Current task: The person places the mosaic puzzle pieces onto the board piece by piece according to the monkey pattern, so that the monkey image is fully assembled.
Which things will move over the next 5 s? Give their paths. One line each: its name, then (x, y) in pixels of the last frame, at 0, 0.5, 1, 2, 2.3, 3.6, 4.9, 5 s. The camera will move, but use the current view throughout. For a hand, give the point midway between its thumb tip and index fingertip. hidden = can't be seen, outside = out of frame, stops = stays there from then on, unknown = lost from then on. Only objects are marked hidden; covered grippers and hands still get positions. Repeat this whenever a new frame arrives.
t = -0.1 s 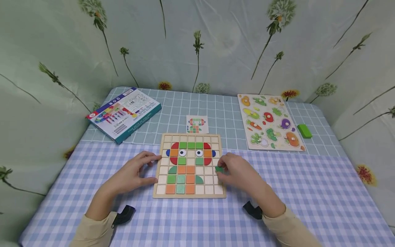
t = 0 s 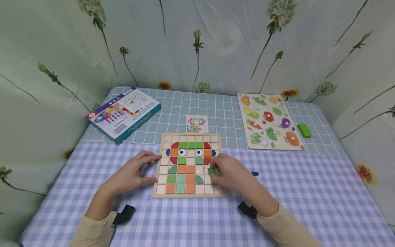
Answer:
green quarter-circle tile: (212, 171) (181, 179) (164, 188) stops
blue semicircle tile: (244, 178) (244, 178) (244, 178) (244, 178) (244, 178) (244, 178) (219, 169) (211, 170)
right hand: (211, 174) (179, 182) (163, 190) (161, 191) (162, 192) (235, 174) (218, 174) (210, 173)

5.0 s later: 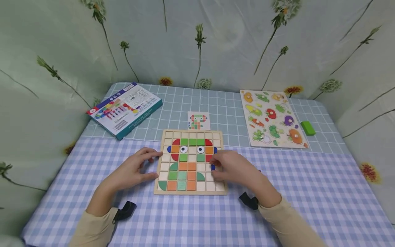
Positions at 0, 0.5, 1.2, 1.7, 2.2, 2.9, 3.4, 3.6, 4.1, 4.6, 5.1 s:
blue semicircle tile: (213, 167) (178, 170) (162, 175) stops
blue semicircle tile: (260, 171) (260, 171) (260, 171) (260, 171) (260, 171) (259, 171) (258, 171) (257, 170) (259, 169) (257, 167) (241, 163)
right hand: (212, 171) (175, 174) (158, 179) (158, 178) (167, 174) (252, 171) (254, 174) (253, 174) (254, 173) (254, 171) (238, 167)

